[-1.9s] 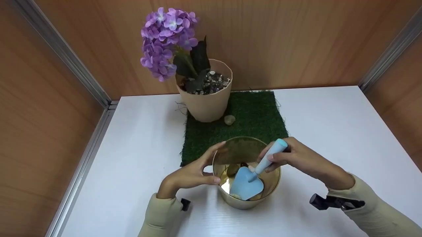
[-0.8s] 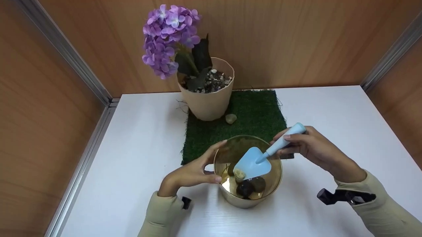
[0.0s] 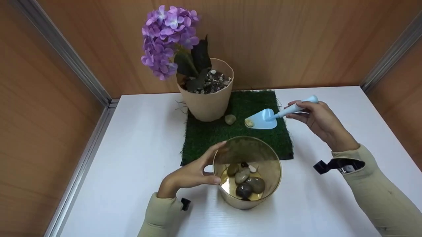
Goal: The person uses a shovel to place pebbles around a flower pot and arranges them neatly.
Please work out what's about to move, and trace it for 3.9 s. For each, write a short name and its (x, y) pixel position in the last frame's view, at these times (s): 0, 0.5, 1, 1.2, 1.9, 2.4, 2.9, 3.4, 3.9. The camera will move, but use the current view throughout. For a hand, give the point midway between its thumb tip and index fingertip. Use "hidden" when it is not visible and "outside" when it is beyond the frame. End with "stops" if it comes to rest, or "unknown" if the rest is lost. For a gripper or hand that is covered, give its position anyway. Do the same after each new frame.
light blue toy shovel: (274, 117) (265, 111) (256, 112) (256, 110) (273, 116) (275, 125) (267, 141) (255, 164) (250, 176)
small pale beige pebble: (249, 123) (242, 113) (238, 113) stops
right hand: (290, 104) (276, 104) (262, 107) (261, 108) (291, 110) (299, 116) (288, 130) (261, 158) (252, 174)

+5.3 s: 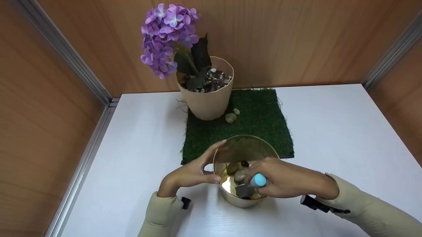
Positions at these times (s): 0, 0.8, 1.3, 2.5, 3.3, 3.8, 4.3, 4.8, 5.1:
light blue toy shovel: (249, 186) (252, 185) (254, 180) (258, 175) (261, 172) (262, 168) (262, 169) (265, 158) (270, 143)
glossy dark red pebble: hidden hidden (242, 198) (243, 198) (242, 195) (242, 191) (242, 193) (243, 178) (246, 159)
right hand: (247, 188) (248, 182) (257, 170) (268, 159) (272, 153) (274, 149) (274, 149) (278, 138) (285, 124)

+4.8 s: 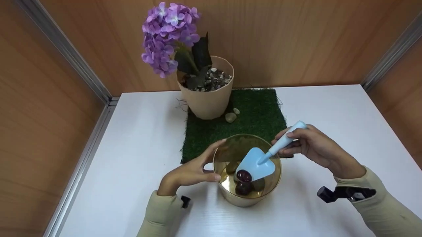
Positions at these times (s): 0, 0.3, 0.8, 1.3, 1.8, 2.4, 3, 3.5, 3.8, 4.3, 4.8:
light blue toy shovel: (265, 157) (270, 142) (276, 121) (273, 112) (267, 109) (262, 106) (260, 105) (269, 105) (275, 111) (277, 125) (263, 148)
glossy dark red pebble: (244, 176) (247, 157) (252, 130) (250, 115) (246, 109) (243, 104) (239, 107) stops
right hand: (278, 137) (285, 123) (294, 105) (290, 101) (279, 102) (272, 102) (265, 102) (283, 101) (295, 104) (299, 113) (275, 140)

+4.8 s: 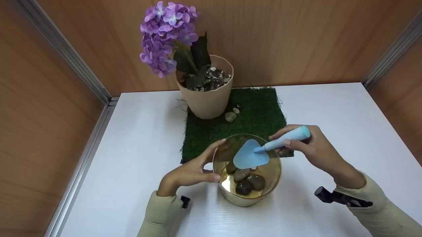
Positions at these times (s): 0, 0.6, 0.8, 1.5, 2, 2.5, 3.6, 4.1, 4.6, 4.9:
light blue toy shovel: (263, 148) (252, 159) (252, 165) (250, 176) (251, 181) (251, 179) (250, 178) (249, 181) (248, 179) (248, 177)
large dark gray pebble: (244, 187) (244, 187) (244, 187) (245, 191) (246, 194) (245, 194) (245, 194) (243, 195) stops
right hand: (275, 139) (252, 158) (251, 164) (250, 178) (250, 181) (249, 180) (248, 175) (245, 176) (245, 174) (247, 171)

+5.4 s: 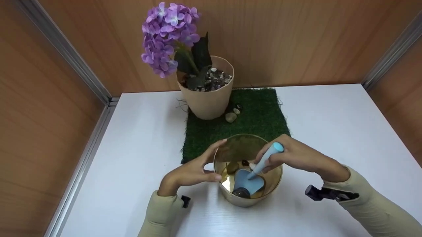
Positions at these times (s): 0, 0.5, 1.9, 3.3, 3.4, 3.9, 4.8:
light blue toy shovel: (253, 174) (255, 172) (261, 170) (275, 122) (275, 118) (268, 116) (245, 125)
large dark gray pebble: (241, 194) (242, 192) (243, 188) (252, 128) (253, 123) (246, 118) (224, 125)
right hand: (258, 162) (263, 157) (273, 150) (296, 106) (298, 103) (285, 104) (255, 116)

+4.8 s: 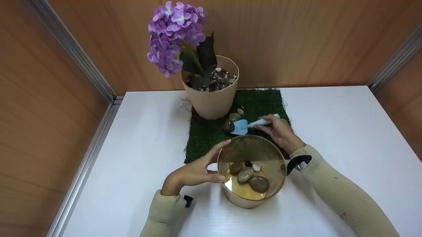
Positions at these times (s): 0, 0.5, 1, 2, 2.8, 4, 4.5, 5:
light blue toy shovel: (249, 126) (246, 126) (246, 128) (268, 124) (276, 136) (263, 166) (259, 170) (258, 175)
large brown pebble: (258, 184) (258, 184) (258, 184) (258, 184) (258, 184) (258, 184) (258, 184) (255, 193)
right hand: (259, 117) (257, 117) (258, 118) (285, 113) (296, 121) (261, 167) (257, 173) (254, 176)

